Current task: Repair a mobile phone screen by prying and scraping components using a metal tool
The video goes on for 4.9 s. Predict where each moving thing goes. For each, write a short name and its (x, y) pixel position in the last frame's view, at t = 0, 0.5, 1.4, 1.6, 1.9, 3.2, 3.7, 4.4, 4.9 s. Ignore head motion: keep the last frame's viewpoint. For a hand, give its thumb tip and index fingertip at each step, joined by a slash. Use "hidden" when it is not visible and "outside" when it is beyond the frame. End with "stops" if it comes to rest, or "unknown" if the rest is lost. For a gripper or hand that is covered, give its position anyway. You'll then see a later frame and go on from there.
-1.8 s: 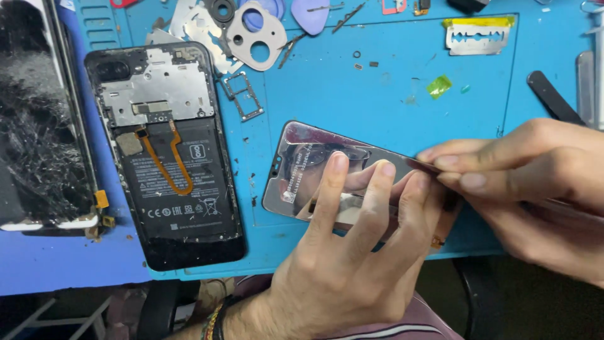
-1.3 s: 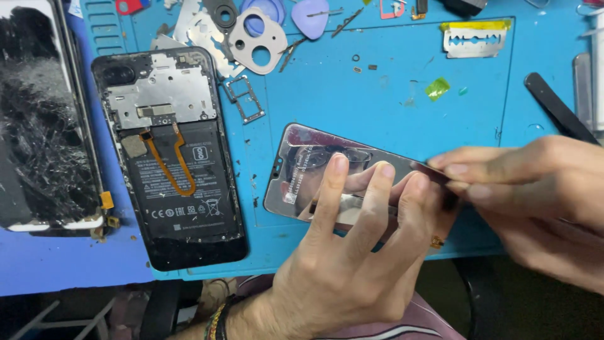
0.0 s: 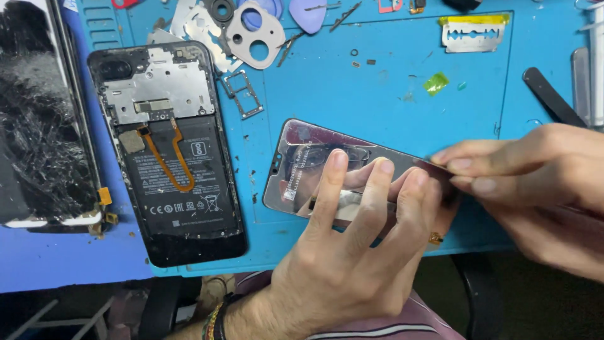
metal spatula pry tool: (521, 198) (512, 193) (535, 196) (507, 191) (525, 202) (500, 190) (498, 183) (512, 187) (511, 194)
left hand: (417, 224)/(431, 185) (417, 219)/(431, 186) (418, 220)/(429, 183) (417, 222)/(431, 186) (419, 226)/(434, 185) (417, 226)/(433, 184) (413, 220)/(429, 180) (415, 217)/(431, 180) (413, 207)/(428, 177)
right hand: (477, 192)/(446, 177) (477, 191)/(449, 178) (475, 189)/(465, 181) (471, 182)/(445, 168) (490, 202)/(465, 186) (464, 189)/(434, 165) (460, 175)/(441, 170) (466, 187)/(442, 169) (471, 186)/(455, 181)

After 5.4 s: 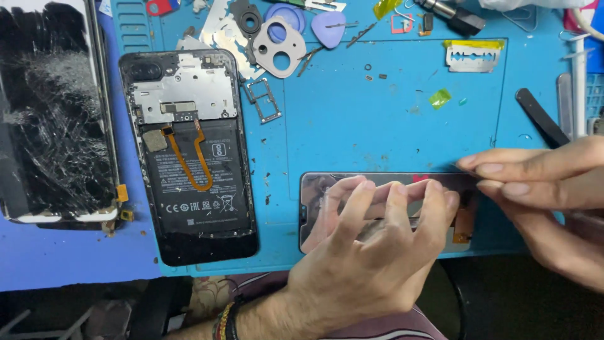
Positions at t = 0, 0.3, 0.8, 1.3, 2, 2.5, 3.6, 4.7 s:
metal spatula pry tool: (543, 199) (516, 196) (521, 196) (511, 194) (508, 193) (499, 192) (526, 188) (522, 190)
left hand: (432, 231)/(444, 190) (427, 220)/(433, 199) (429, 211)/(428, 204) (431, 210)/(420, 209) (426, 209)/(417, 208) stops
right hand: (492, 192)/(470, 176) (476, 191)/(454, 182) (491, 194)/(465, 182) (480, 187)/(455, 187) (477, 187)/(460, 181) (477, 186)/(461, 190) (476, 183)/(455, 180) (481, 187)/(457, 183)

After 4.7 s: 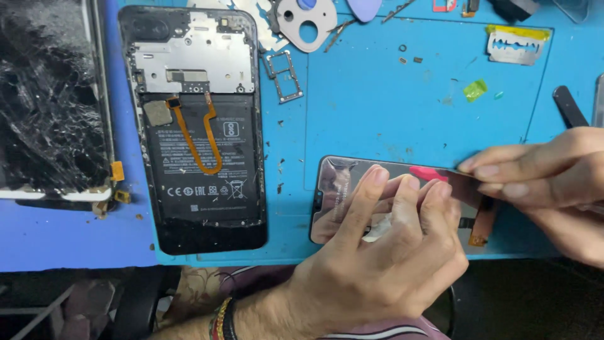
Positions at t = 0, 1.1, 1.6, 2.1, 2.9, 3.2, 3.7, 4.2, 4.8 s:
metal spatula pry tool: (542, 194) (537, 194) (578, 160) (489, 161) (469, 141) (511, 131) (525, 140) (579, 171) (529, 186)
left hand: (449, 207)/(440, 210) (448, 209)/(442, 209) (454, 209)/(440, 212) (451, 226)/(450, 214) (453, 220)/(447, 213) (451, 215)/(443, 212) (455, 212)/(441, 216) (442, 217)/(450, 209) (420, 201)/(445, 206)
right hand: (497, 188)/(472, 182) (496, 192)/(481, 187) (543, 184)/(517, 170) (471, 172)/(455, 139) (469, 150)/(463, 159) (503, 145)/(502, 161) (508, 145)/(489, 147) (478, 171)/(482, 188) (499, 192)/(482, 178)

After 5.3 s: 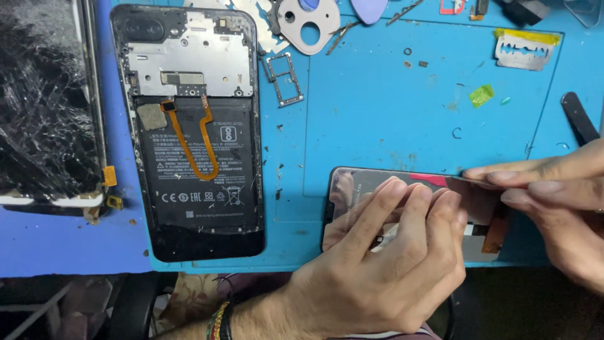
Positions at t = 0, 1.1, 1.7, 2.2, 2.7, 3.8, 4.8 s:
metal spatula pry tool: (543, 194) (538, 193) (530, 193) (537, 194) (537, 194) (545, 194) (528, 198)
left hand: (448, 218)/(455, 213) (446, 227)/(449, 217) (451, 229)/(447, 220) (447, 226)/(450, 222) (454, 231)/(451, 224) (453, 227)/(452, 221) (446, 230)/(451, 220)
right hand: (508, 185)/(489, 185) (498, 189)/(469, 175) (498, 188)/(475, 180) (494, 186)/(466, 174) (496, 190)/(468, 175) (512, 185)/(485, 176) (505, 192)/(477, 182)

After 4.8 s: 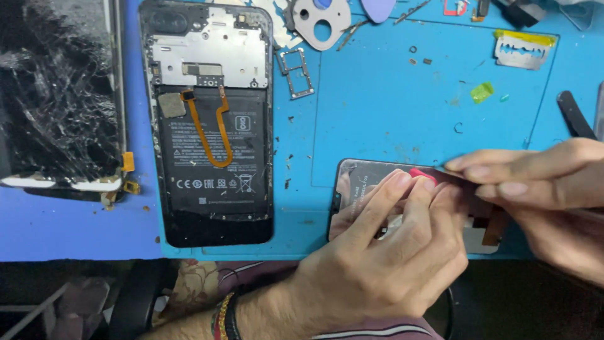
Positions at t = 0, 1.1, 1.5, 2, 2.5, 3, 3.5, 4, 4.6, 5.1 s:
metal spatula pry tool: (524, 192) (523, 182) (532, 193) (525, 192) (515, 189) (513, 187) (546, 195) (523, 190) (515, 186) (523, 189)
left hand: (446, 218)/(450, 209) (442, 216)/(451, 205) (443, 220)/(449, 210) (445, 222)/(448, 208) (430, 212)/(445, 210) (436, 222)/(443, 214) (448, 219)/(448, 206) (449, 225)/(451, 211) (442, 230)/(445, 212) (442, 227)/(446, 210)
right hand: (501, 186)/(475, 177) (488, 176)/(470, 173) (495, 188)/(473, 181) (488, 184)/(462, 170) (487, 180)/(462, 168) (483, 177)/(459, 175) (501, 184)/(480, 176) (483, 183)/(458, 166) (483, 182)/(457, 169) (483, 179)/(455, 172)

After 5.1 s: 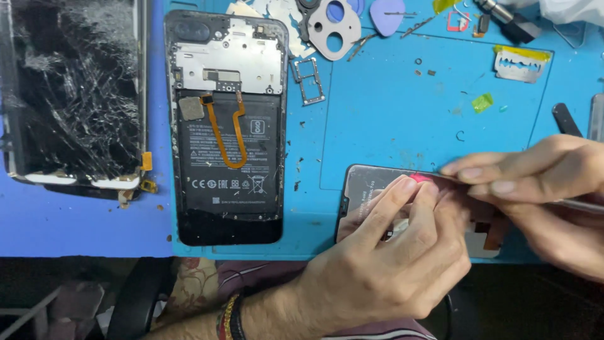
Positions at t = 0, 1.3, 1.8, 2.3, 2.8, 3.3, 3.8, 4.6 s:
metal spatula pry tool: (521, 195) (526, 195) (516, 195) (505, 194) (505, 190) (529, 195) (526, 190) (518, 191)
left hand: (447, 229)/(450, 213) (443, 235)/(446, 218) (447, 233)/(449, 216) (447, 236)/(447, 218) (443, 234)/(447, 216) (441, 225)/(446, 217) (430, 215)/(444, 218) (443, 230)/(447, 214)
right hand: (483, 186)/(456, 179) (484, 188)/(457, 178) (483, 189)/(456, 179) (476, 190)/(449, 174) (471, 186)/(444, 173) (481, 184)/(457, 178) (481, 187)/(455, 173) (482, 185)/(463, 181)

